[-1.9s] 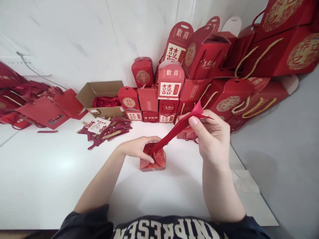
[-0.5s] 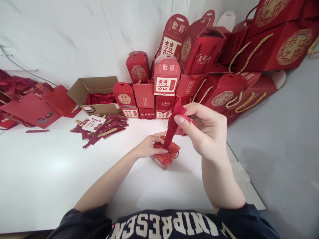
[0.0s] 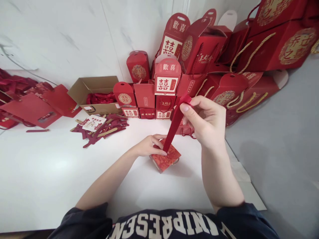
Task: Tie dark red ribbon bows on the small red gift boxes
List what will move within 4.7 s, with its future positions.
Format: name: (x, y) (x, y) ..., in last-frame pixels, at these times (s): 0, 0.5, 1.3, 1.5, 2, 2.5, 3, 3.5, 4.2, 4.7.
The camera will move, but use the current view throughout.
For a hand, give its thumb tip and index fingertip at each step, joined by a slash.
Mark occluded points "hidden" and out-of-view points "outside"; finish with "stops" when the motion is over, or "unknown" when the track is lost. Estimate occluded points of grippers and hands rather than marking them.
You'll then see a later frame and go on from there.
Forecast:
dark red satin ribbon: (174, 124) (164, 141) (167, 143) (167, 142) (164, 144) (163, 142) (162, 139) (162, 140) (165, 140) (165, 141)
left hand: (167, 155)/(169, 153) (164, 157)/(162, 156) (165, 156)/(163, 155) (164, 157)/(163, 155) (164, 158)/(162, 158) (163, 156)/(158, 157) (163, 153)/(160, 153) (164, 152)/(165, 151) (165, 151)/(163, 148) (165, 151)/(163, 149)
right hand: (184, 104)/(185, 111) (173, 144)/(172, 145) (169, 147)/(171, 148) (170, 148)/(173, 148) (166, 144)/(166, 144) (166, 142)/(167, 144) (169, 136)/(167, 135) (167, 146)/(163, 143) (170, 141)/(169, 142) (170, 142)/(169, 143)

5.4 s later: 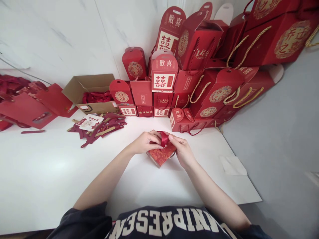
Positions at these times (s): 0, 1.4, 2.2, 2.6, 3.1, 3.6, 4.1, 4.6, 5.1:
dark red satin ribbon: (163, 139) (150, 155) (150, 153) (163, 149) (164, 149) (166, 148) (166, 148) (167, 140) (169, 143)
right hand: (169, 137)/(164, 139) (157, 145)/(154, 144) (170, 157)/(168, 160) (171, 145)/(167, 145) (166, 144)/(161, 143) (171, 143)/(166, 142) (170, 142)/(166, 140) (180, 132)/(176, 130) (176, 132)/(170, 134)

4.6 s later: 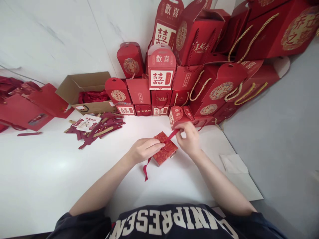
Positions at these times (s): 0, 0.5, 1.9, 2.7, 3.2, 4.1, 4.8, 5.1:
small red patterned gift box: (163, 149) (164, 149) (162, 151) (158, 146) (158, 145) (158, 148) stops
dark red satin ribbon: (166, 141) (168, 143) (160, 149) (157, 142) (157, 142) (156, 145) (155, 146) (157, 144)
left hand: (160, 147)/(164, 145) (160, 148)/(165, 146) (154, 155)/(143, 157) (151, 139)/(146, 146) (150, 140)/(142, 145) (143, 152)/(142, 152) (159, 143)/(160, 141) (159, 146)/(160, 140)
right hand: (180, 131)/(176, 129) (175, 132)/(170, 133) (168, 149)/(176, 153) (168, 139)/(174, 148) (169, 142)/(174, 149) (170, 141)/(174, 149) (169, 142)/(171, 147) (173, 142)/(176, 146)

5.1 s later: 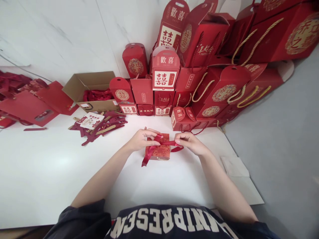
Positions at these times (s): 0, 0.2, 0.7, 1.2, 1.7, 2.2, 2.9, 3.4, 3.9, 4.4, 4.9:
left hand: (160, 145)/(161, 139) (160, 145)/(161, 141) (159, 141)/(160, 141) (160, 142)/(154, 141) (144, 140)/(148, 131) (151, 156)/(142, 158) (142, 150)/(141, 152) (155, 140)/(156, 143) (148, 143)/(145, 146) (148, 155)/(140, 157) (143, 150)/(141, 151)
right hand: (174, 142)/(177, 146) (171, 142)/(167, 142) (161, 143)/(161, 137) (165, 137)/(163, 140) (183, 141)/(181, 144) (168, 144)/(175, 150) stops

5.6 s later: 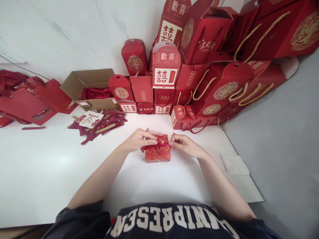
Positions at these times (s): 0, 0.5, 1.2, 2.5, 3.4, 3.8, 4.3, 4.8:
left hand: (158, 143)/(160, 144) (147, 140)/(145, 143) (144, 146)/(141, 153) (159, 149)/(159, 146) (160, 146)/(158, 147) (159, 150)/(154, 145) (142, 145)/(140, 143) (145, 153)/(142, 155)
right hand: (170, 143)/(173, 148) (170, 143)/(173, 148) (169, 145)/(177, 150) (171, 144)/(174, 148) (161, 141)/(159, 142) (163, 145)/(162, 147) (178, 145)/(177, 158) (168, 151)/(175, 150)

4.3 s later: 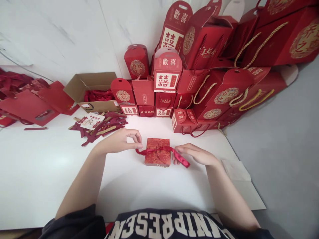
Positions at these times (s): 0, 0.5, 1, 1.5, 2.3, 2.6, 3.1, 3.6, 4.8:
dark red satin ribbon: (160, 149) (156, 151) (153, 152) (155, 149) (155, 150) (150, 154) (153, 151) (154, 148) (155, 152)
left hand: (143, 148)/(140, 146) (146, 156)/(142, 158) (138, 157)/(136, 158) (158, 147)/(158, 149) (157, 154)/(159, 148) (157, 152)/(159, 149) (156, 150)/(151, 147) (155, 148)/(150, 148) (145, 153)/(140, 151)
right hand: (179, 148)/(178, 162) (169, 155)/(176, 153) (168, 150)/(176, 156) (168, 150)/(174, 156) (162, 151)/(157, 148) (159, 151)/(152, 146) (162, 143)/(160, 145) (159, 147)/(157, 145) (172, 144)/(171, 157)

